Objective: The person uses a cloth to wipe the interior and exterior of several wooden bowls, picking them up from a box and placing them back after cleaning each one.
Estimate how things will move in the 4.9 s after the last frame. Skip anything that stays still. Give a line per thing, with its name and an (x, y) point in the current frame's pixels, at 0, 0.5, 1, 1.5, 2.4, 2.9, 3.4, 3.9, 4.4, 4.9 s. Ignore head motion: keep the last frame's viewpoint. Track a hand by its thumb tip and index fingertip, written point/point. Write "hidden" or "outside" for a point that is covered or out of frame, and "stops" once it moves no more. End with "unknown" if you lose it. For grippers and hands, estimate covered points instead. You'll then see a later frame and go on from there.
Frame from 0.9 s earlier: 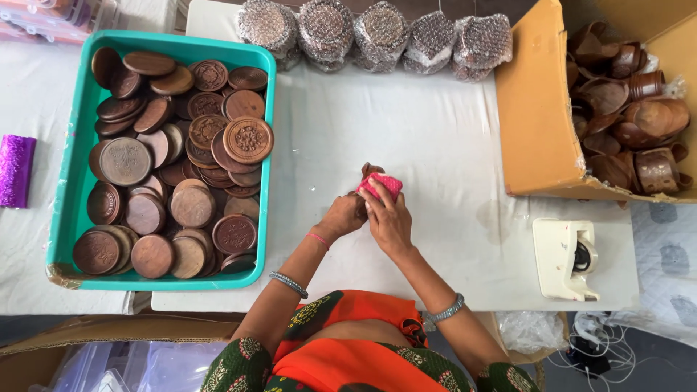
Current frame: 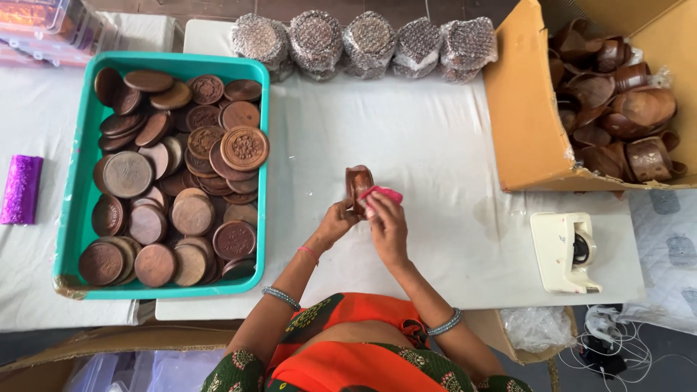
brown wooden bowl-shaped holder: (358, 191) (359, 197) (356, 197) (358, 197) (346, 192) (335, 203) (349, 195) (347, 200) (353, 187) (348, 220)
pink cloth: (383, 195) (379, 172) (372, 179) (382, 193) (373, 199) (364, 183) (356, 244) (364, 174) (358, 191) (367, 194)
left hand: (362, 218)/(366, 208) (355, 221)/(357, 213) (352, 220)/(357, 213) (360, 229)/(360, 208) (357, 216)/(347, 204) (349, 230)/(337, 225) (352, 225)/(346, 211) (353, 225)/(351, 220) (349, 227)/(352, 222) (357, 242)/(356, 225)
right hand: (371, 212)/(370, 197) (365, 184)/(360, 174) (361, 197)/(357, 182) (369, 209)/(368, 195) (359, 205)/(359, 189) (350, 196)/(348, 179) (361, 219)/(360, 208) (354, 187)/(351, 176) (346, 212)/(339, 197) (360, 204)/(354, 198)

